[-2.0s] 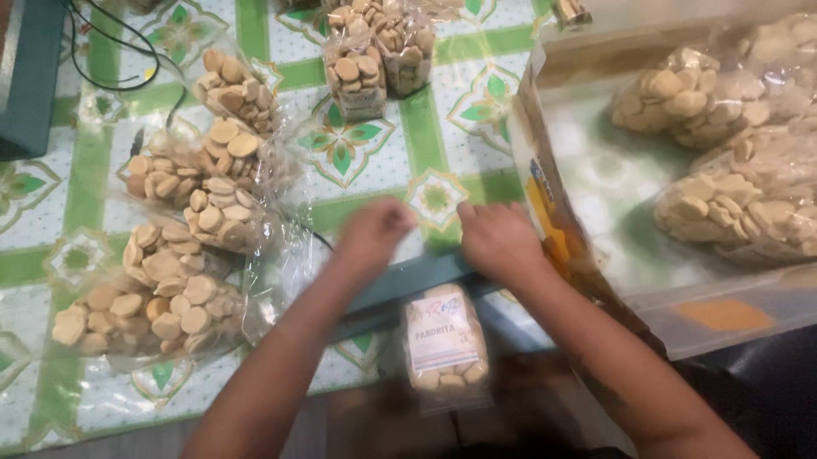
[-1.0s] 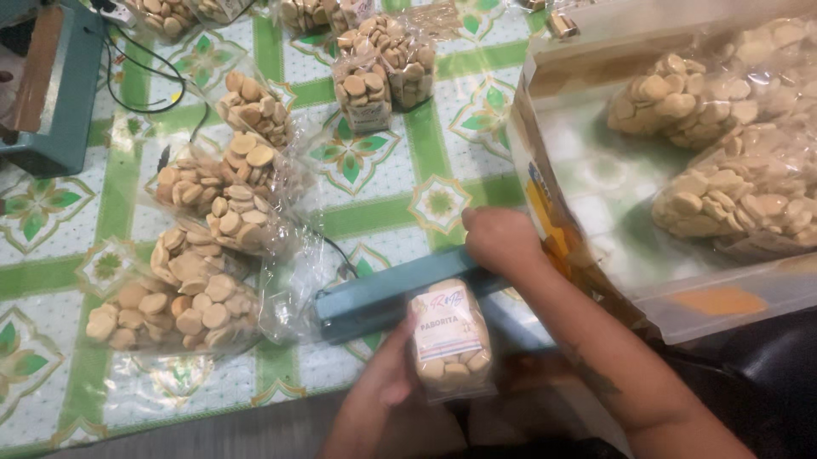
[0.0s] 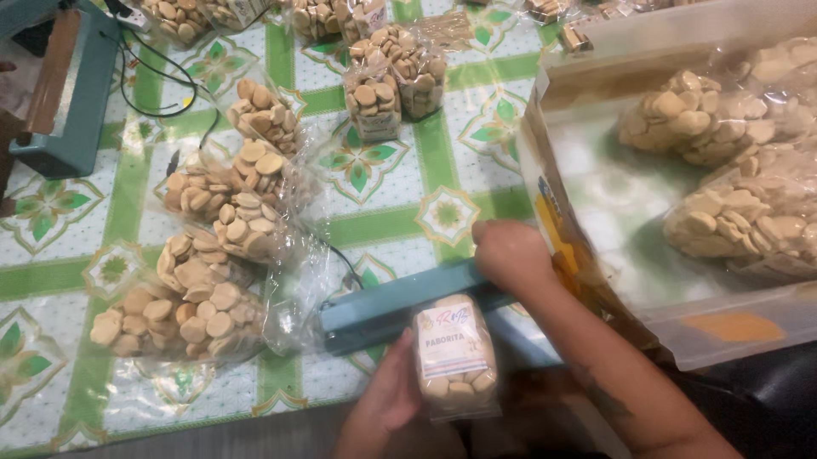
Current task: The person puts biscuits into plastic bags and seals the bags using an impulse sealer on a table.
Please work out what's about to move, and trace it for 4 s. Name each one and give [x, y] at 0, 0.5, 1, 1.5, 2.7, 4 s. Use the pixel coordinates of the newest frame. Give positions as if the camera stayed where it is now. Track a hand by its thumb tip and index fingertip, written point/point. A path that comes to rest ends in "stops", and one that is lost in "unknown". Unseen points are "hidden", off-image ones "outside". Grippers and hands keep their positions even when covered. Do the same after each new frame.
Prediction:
labeled clear bag of round biscuits: [454, 354] [447, 344] [459, 362] [444, 376] [452, 416] [453, 422]
teal impulse sealer with black knob: [417, 300] [417, 295] [418, 290] [427, 276] stops
left hand: [409, 327]/[445, 321] [428, 339]/[437, 331] [460, 366]/[426, 314] [458, 390]/[407, 317] [440, 363]/[443, 355] [441, 353]/[429, 340]
right hand: [488, 246]/[486, 245] [487, 246]/[485, 246] [472, 217]/[471, 205] [464, 348]/[462, 330] [480, 349]/[467, 341] [507, 316]/[498, 303]

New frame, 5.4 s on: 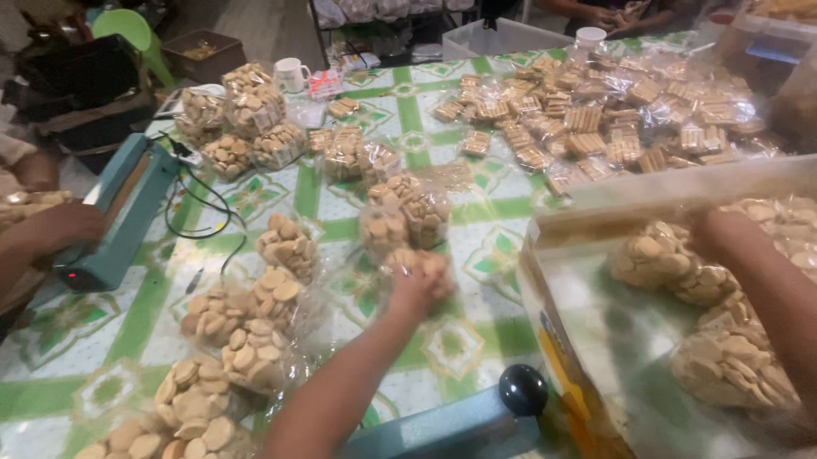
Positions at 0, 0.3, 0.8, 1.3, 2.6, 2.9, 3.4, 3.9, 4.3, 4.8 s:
labeled clear bag of round biscuits: [419, 272] [344, 222] stops
labeled clear bag of round biscuits: [655, 255] [653, 252] outside outside outside outside outside outside outside outside
left hand: [436, 291]/[450, 274] [414, 268]/[429, 225] outside/[467, 408] outside outside outside outside outside outside outside
right hand: [691, 244]/[695, 224] [681, 212]/[689, 224] [685, 402]/[682, 388] outside outside outside outside outside outside outside

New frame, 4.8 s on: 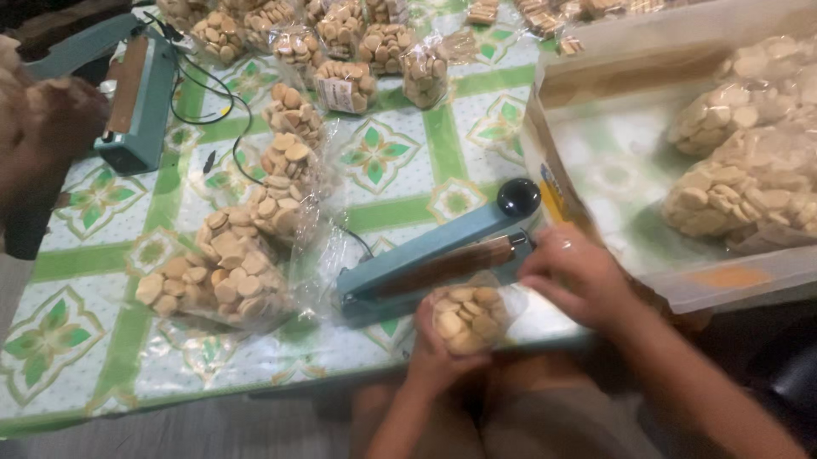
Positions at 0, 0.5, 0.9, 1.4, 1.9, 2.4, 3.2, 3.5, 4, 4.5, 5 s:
labeled clear bag of round biscuits: [468, 317] [473, 316] [473, 313] [472, 310] [470, 320] [477, 314] stops
left hand: [490, 359]/[425, 298] [484, 373]/[429, 287] [446, 370]/[455, 316] [437, 322]/[436, 305] [467, 386]/[423, 288] [501, 359]/[430, 281] [499, 341]/[438, 292] [482, 365]/[415, 288] [505, 331]/[466, 295] [503, 348]/[450, 287] [442, 297]/[463, 278]
right hand: [527, 290]/[524, 275] [477, 310]/[479, 270] [517, 363]/[489, 322] [534, 306]/[521, 302] [525, 306]/[503, 259] [496, 296]/[504, 262] [543, 323]/[538, 323] [558, 311]/[550, 258] [474, 362]/[485, 329] [522, 328]/[510, 322] [513, 287]/[503, 276]

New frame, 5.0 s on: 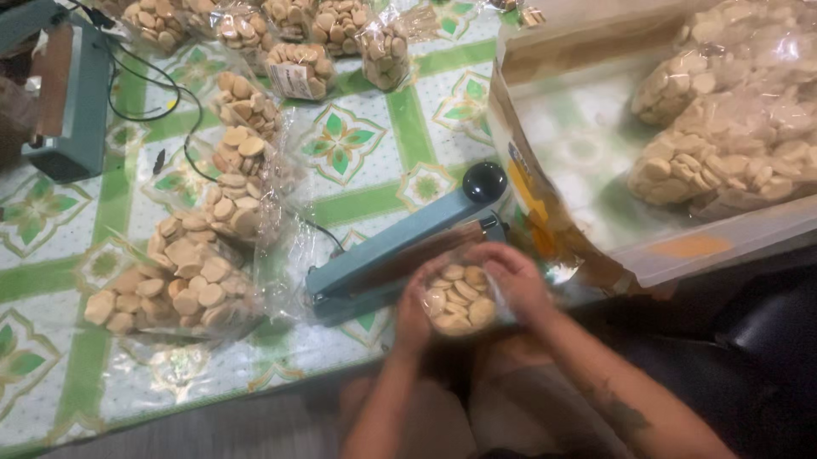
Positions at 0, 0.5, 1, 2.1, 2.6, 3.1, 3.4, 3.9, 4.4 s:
left hand: [417, 284]/[437, 262] [426, 289]/[430, 279] [427, 286]/[430, 294] [435, 327]/[425, 326] [443, 330]/[434, 316] [425, 294]/[430, 301] [432, 321]/[439, 303] [448, 329]/[444, 311] [455, 319]/[445, 304]
right hand: [488, 267]/[478, 258] [476, 272]/[473, 269] [475, 273]/[485, 269] [484, 318]/[487, 313] [506, 286]/[495, 280] [468, 279]/[466, 273] [493, 334]/[473, 293] [481, 325]/[482, 320] [483, 324]/[470, 311]

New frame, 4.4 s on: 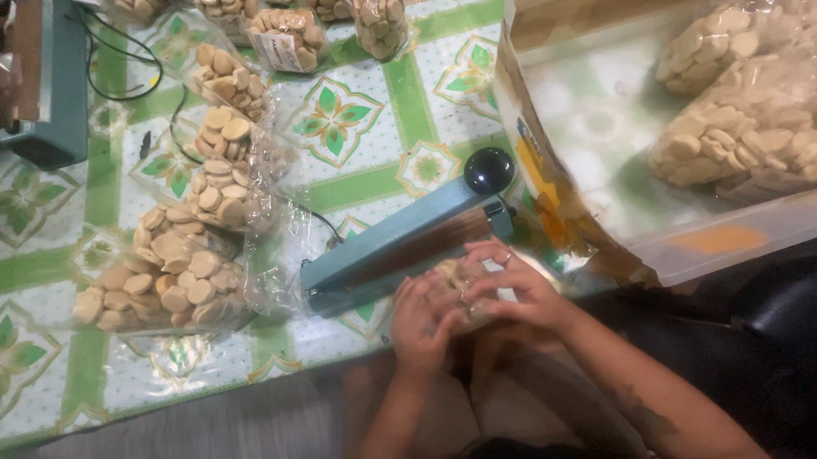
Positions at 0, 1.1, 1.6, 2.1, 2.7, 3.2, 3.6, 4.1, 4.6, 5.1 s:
labeled clear bag of round biscuits: [461, 293] [460, 295] [460, 295] [479, 286] [461, 295] [465, 300] [464, 297] [467, 301] [467, 302] [463, 316]
left hand: [458, 311]/[446, 295] [470, 317]/[424, 272] [474, 316]/[426, 272] [478, 314]/[425, 269] [473, 316]/[442, 286] [469, 309]/[452, 286] [461, 302]/[445, 288] [467, 302]/[455, 295] [442, 306]/[440, 300] [432, 280]/[429, 278]
right hand: [488, 315]/[473, 301] [502, 321]/[484, 303] [498, 313]/[490, 299] [509, 306]/[529, 263] [491, 311]/[488, 304] [485, 300]/[479, 295] [486, 299]/[490, 293] [478, 296]/[473, 291] [484, 293]/[482, 288] [471, 271]/[477, 264]

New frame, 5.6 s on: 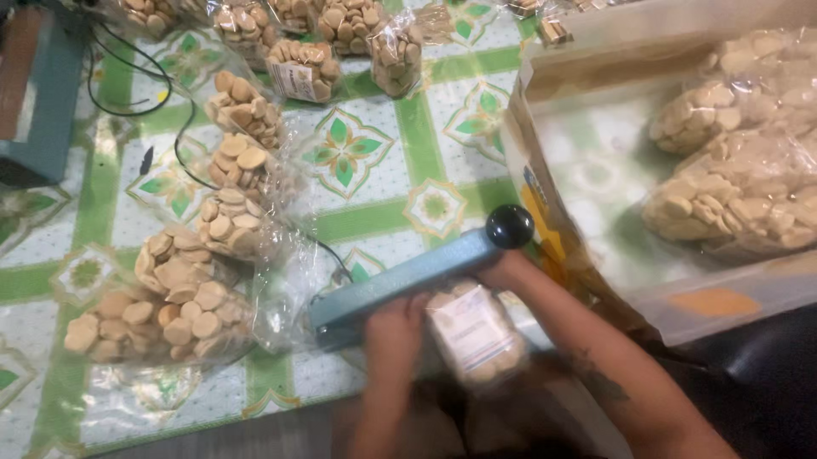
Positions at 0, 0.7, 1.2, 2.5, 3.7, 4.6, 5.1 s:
labeled clear bag of round biscuits: [474, 331] [478, 348] [475, 351] [470, 352] [467, 340] stops
teal impulse sealer with black knob: [416, 279] [416, 279] [404, 266] [421, 285] [411, 298] stops
left hand: [422, 301]/[406, 314] [432, 276]/[435, 273] [440, 275]/[439, 270] [441, 251]/[440, 251] [439, 320]/[458, 321] [439, 325]/[458, 324] [444, 330]/[451, 326]
right hand: [458, 271]/[457, 259] [471, 276]/[470, 270] [483, 227]/[487, 206] [454, 254]/[469, 248] [467, 246]/[466, 238] stops

